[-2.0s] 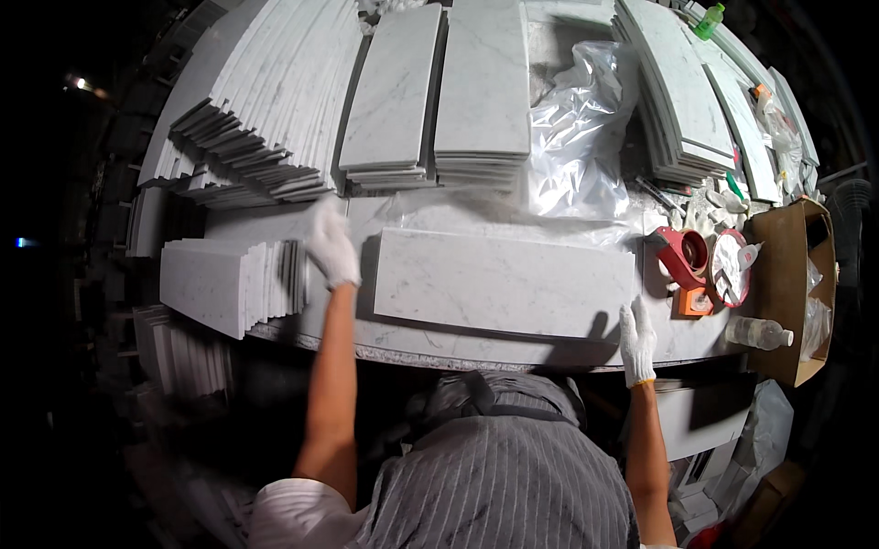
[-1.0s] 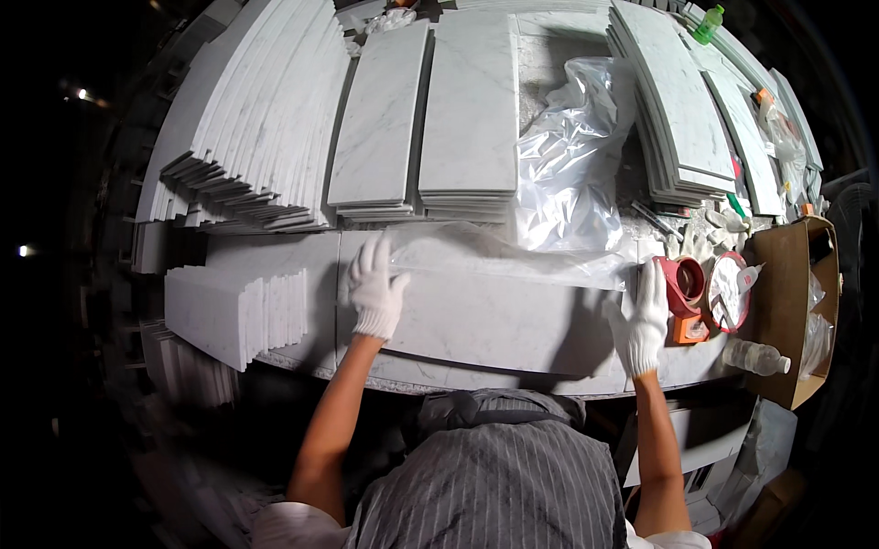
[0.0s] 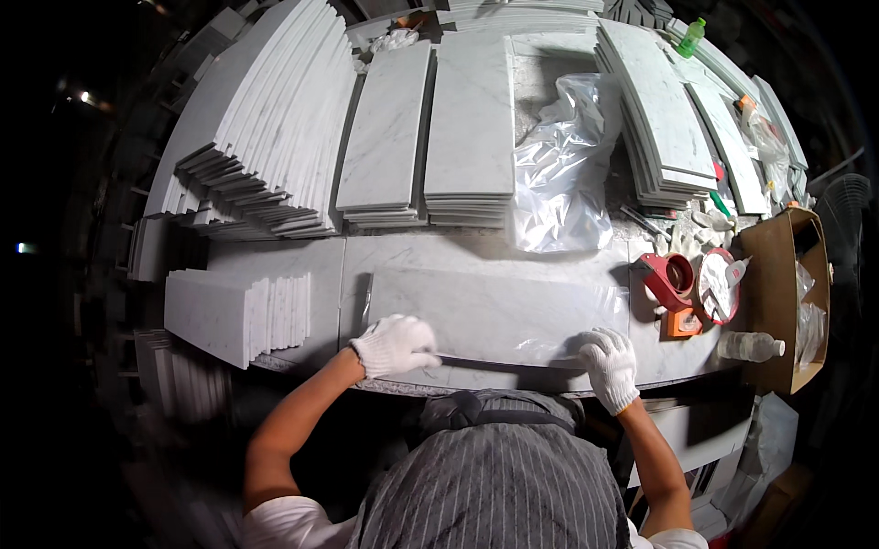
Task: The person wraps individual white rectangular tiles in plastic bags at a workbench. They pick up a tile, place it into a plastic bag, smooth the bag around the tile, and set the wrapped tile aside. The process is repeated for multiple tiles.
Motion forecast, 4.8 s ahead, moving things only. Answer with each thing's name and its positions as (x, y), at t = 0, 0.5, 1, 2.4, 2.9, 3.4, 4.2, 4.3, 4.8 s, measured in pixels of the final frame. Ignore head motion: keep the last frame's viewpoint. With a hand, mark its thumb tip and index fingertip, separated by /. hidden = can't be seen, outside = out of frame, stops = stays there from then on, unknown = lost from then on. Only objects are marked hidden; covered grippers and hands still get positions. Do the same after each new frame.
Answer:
white marble tile: (233, 71) (233, 71) (233, 71) (245, 63) (251, 71) (268, 62) (510, 318) (512, 318) (522, 311)
left hand: (433, 350)/(428, 343) (558, 386)/(574, 367) (460, 319)/(454, 298) (272, 67)/(243, 80) (285, 57)/(273, 48) (207, 77)/(202, 94) (458, 288)/(445, 290) (460, 282)/(449, 284) (449, 319)/(445, 286)
right hand: (586, 359)/(588, 352) (572, 370)/(574, 354) (578, 329)/(592, 302) (575, 329)/(588, 301) (573, 330)/(588, 302) (575, 330)/(586, 306) (596, 340)/(594, 328) stops

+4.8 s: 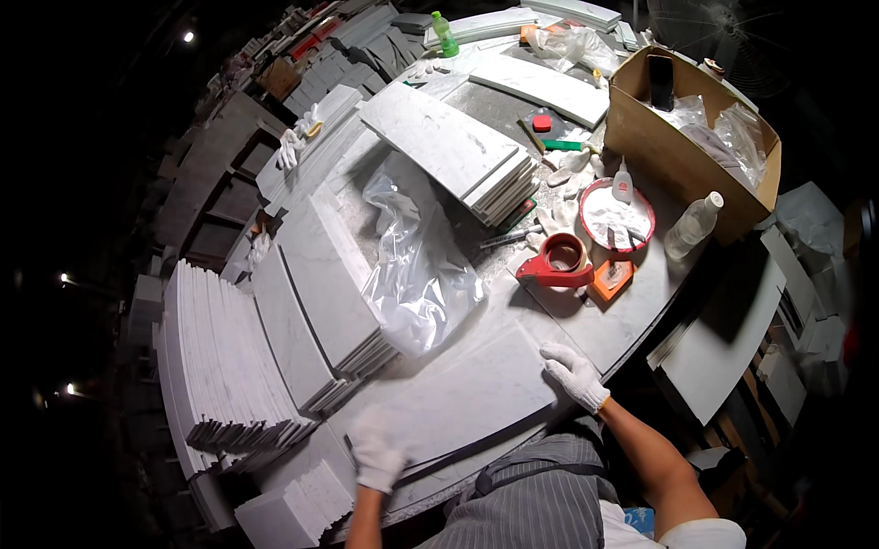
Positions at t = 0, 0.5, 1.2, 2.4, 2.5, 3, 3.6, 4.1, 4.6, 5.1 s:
white marble tile: (456, 397) (450, 403) (456, 402) hidden hidden hidden (430, 393) stops
white cardboard box: (722, 329) (722, 329) (722, 329) (745, 338) (739, 331) (748, 329) (741, 440) (436, 513) (432, 467) (418, 459)
left hand: (416, 436)/(394, 417) (506, 430)/(499, 401) (358, 433)/(341, 429) (659, 386)/(659, 357) (664, 370)/(660, 338) (692, 359)/(673, 340) (627, 471)/(628, 464) (434, 523)/(419, 519) (452, 500)/(450, 500) (429, 466)/(379, 438)
right hand: (549, 366)/(543, 353) (552, 365)/(545, 352) (542, 364)/(544, 343) (698, 406)/(712, 408) (694, 400)/(706, 403) (687, 405)/(701, 402) (776, 411)/(784, 395) (518, 479)/(508, 472) (508, 461)/(524, 442) (438, 450)/(399, 431)

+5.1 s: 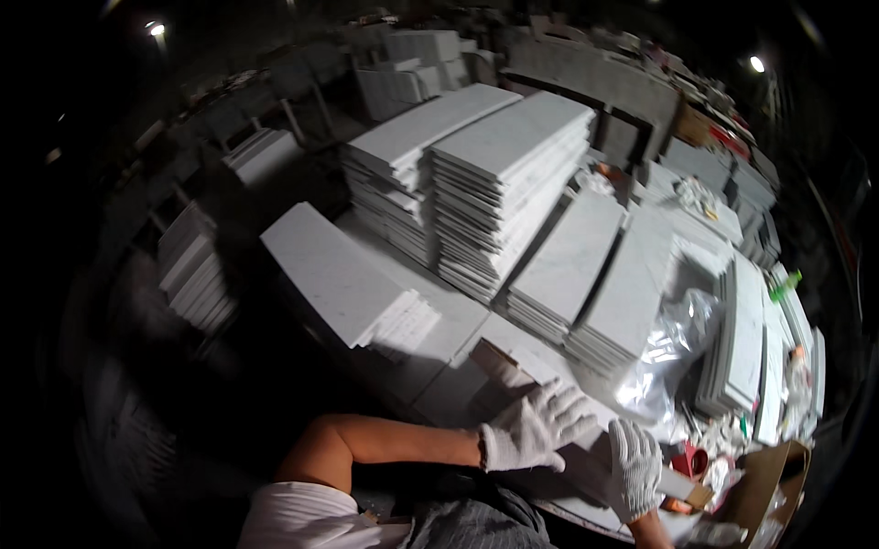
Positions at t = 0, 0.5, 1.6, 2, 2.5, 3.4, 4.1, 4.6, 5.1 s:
white cardboard box: (577, 446) (580, 444) (606, 438) (610, 419) (611, 414) (588, 415) (575, 439) (563, 441) (586, 374)
left hand: (565, 455)/(592, 408) (566, 440)/(563, 418) (520, 406)/(533, 375) (567, 404)/(586, 375) (603, 402)/(624, 399) (636, 444)/(648, 416) (590, 444)/(589, 423) (499, 411)/(511, 375) (535, 320)/(533, 304)
right hand: (599, 459)/(616, 426) (646, 462)/(661, 431) (695, 487)/(699, 458) (704, 461)/(706, 440) (697, 463)/(704, 440) (683, 459)/(692, 428) (691, 469)/(715, 426) (660, 476)/(671, 460) (674, 414)/(679, 401)

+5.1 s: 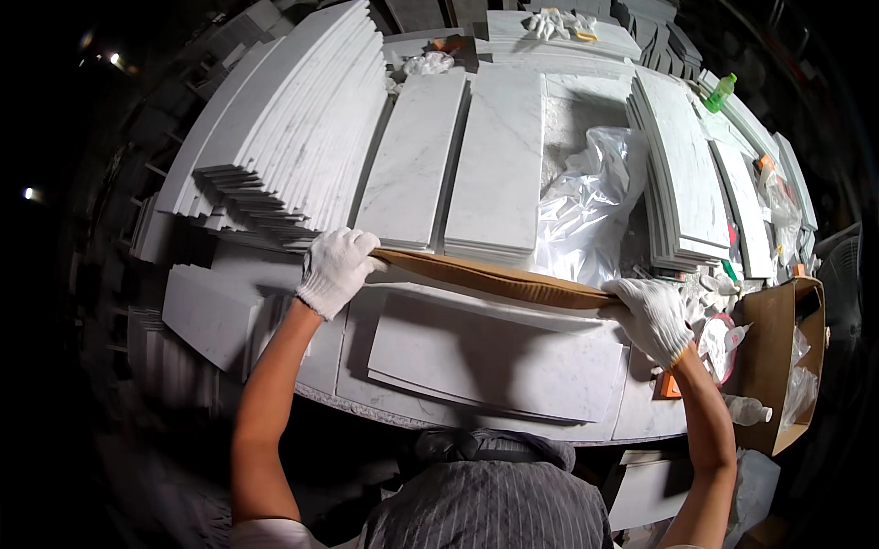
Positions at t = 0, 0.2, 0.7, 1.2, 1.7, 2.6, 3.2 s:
white marble tile: (494, 357) (494, 357) (496, 358) (503, 361) (491, 360) (486, 403) (485, 406)
white cardboard box: (488, 288) (488, 278) (497, 264) stops
left hand: (380, 267)/(367, 252) (391, 251)/(384, 225) (391, 312)/(377, 306) (390, 272)/(387, 286) (401, 280)/(395, 294) (371, 410)/(383, 417) (378, 406)/(392, 411)
right hand: (609, 314)/(611, 295) (595, 289)/(599, 260) (612, 373)/(634, 352) (596, 373)/(597, 383) (603, 373)/(610, 382) stops

